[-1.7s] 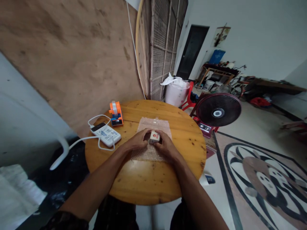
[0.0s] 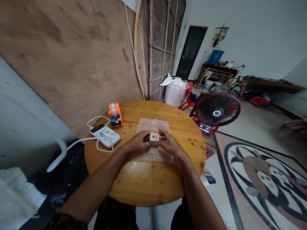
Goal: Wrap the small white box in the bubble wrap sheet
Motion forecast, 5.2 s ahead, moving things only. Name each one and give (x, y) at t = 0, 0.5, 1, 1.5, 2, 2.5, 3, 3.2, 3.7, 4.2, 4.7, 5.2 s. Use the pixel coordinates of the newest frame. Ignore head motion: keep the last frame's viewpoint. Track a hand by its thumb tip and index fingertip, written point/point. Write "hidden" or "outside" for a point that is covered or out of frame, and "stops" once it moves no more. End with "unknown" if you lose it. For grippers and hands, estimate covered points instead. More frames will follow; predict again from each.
bubble wrap sheet: (153, 142) (153, 142) (153, 142) (154, 142) (153, 134) (155, 132) (156, 133) (155, 134) (154, 134) (154, 131) (154, 132) (155, 133)
left hand: (151, 144)/(158, 136) (150, 144)/(157, 135) (151, 143)/(156, 134) (151, 143)/(157, 134) (151, 134)/(155, 134) (151, 137)/(151, 137) (152, 137)/(150, 139) (152, 137)/(149, 139) (150, 137)/(149, 140) (149, 137)/(149, 140) (150, 137)/(148, 140) (147, 134)/(142, 140)
right hand: (159, 143)/(158, 130) (161, 166)/(155, 158) (158, 160)/(156, 161) (158, 161)/(157, 163) (160, 144)/(159, 147) (159, 137)/(160, 138) (159, 136)/(163, 141) (159, 136)/(163, 141) (161, 135)/(161, 136) (151, 145)/(150, 145) (154, 147)/(151, 141) (154, 146)/(151, 142)

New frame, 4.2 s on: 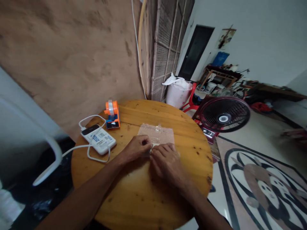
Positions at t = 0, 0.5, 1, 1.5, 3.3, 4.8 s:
bubble wrap sheet: (157, 139) (157, 139) (158, 141) (157, 141) (157, 141) (161, 146)
left hand: (151, 145)/(151, 148) (152, 144)/(150, 148) (149, 141)/(143, 147) (145, 144)/(138, 150) unknown
right hand: (153, 156)/(152, 156) (156, 157)/(153, 150) (156, 156)/(153, 150) (157, 157)/(154, 152) (164, 158)/(163, 141) (146, 127)/(148, 128)

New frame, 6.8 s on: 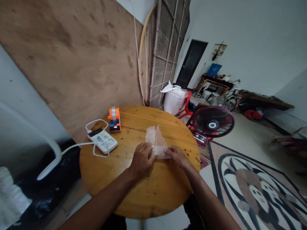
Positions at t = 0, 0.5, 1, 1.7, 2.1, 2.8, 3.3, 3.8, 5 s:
bubble wrap sheet: (157, 144) (155, 143) (151, 141) (151, 141) (151, 139) (151, 139) (152, 141) stops
right hand: (165, 150)/(165, 153) (163, 151)/(163, 152) (157, 147)/(158, 150) (154, 153)/(151, 150) (154, 153)/(152, 153) (156, 154)/(152, 153) (158, 151)/(153, 149) (157, 134)/(151, 132) (157, 135)/(156, 126)

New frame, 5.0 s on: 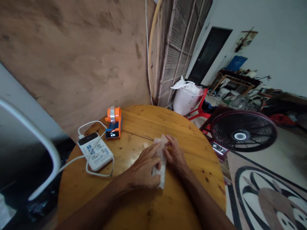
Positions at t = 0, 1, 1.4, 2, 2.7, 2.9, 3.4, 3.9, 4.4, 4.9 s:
bubble wrap sheet: (161, 160) (160, 161) (161, 161) (160, 160) (160, 157) (160, 157) (160, 160) (160, 159) (161, 165) (159, 176)
left hand: (155, 177)/(159, 171) (156, 176)/(159, 171) (156, 177)/(159, 171) (156, 177)/(159, 171) (157, 177)/(160, 173) (157, 178)/(160, 174) (158, 177)/(160, 174) (158, 177)/(160, 175) (157, 176)/(160, 172) (157, 175)/(152, 167)
right hand: (166, 149)/(165, 137) (170, 145)/(167, 143) (170, 142)/(168, 145) (162, 141)/(167, 142) (164, 138)/(167, 138) (164, 140)/(165, 136) (159, 147)/(161, 142) (159, 146)/(162, 140) (162, 166)/(163, 157) (163, 179)/(162, 170)

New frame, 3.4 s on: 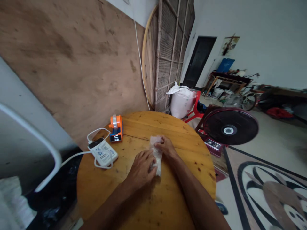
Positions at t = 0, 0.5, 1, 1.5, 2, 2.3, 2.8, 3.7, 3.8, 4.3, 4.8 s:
bubble wrap sheet: (156, 154) (156, 153) (156, 157) (155, 165) (154, 170) (153, 171) (153, 175) (156, 160) (156, 156) stops
left hand: (154, 167)/(156, 164) (154, 167)/(156, 165) (153, 166)/(156, 163) (153, 166)/(150, 160) (153, 169)/(152, 163) (153, 170)/(153, 169) (146, 182)/(153, 167) unknown
right hand: (155, 145)/(157, 140) (155, 142)/(157, 138) (156, 156)/(157, 150) (158, 167)/(157, 160) (159, 176)/(154, 168) (159, 177)/(155, 166) (160, 182)/(153, 169) (156, 171)/(159, 148) (154, 168)/(158, 146) (152, 164)/(159, 143) (152, 162)/(159, 144)

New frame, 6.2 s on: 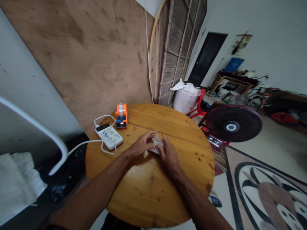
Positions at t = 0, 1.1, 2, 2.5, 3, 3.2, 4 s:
left hand: (155, 146)/(156, 132) (156, 147)/(161, 142) (156, 148)/(161, 141) stops
right hand: (158, 146)/(162, 136) (160, 146)/(165, 135) (165, 143)/(162, 142) (162, 145)/(159, 144) (162, 147)/(158, 145) (162, 147)/(159, 144) (161, 149)/(158, 142)

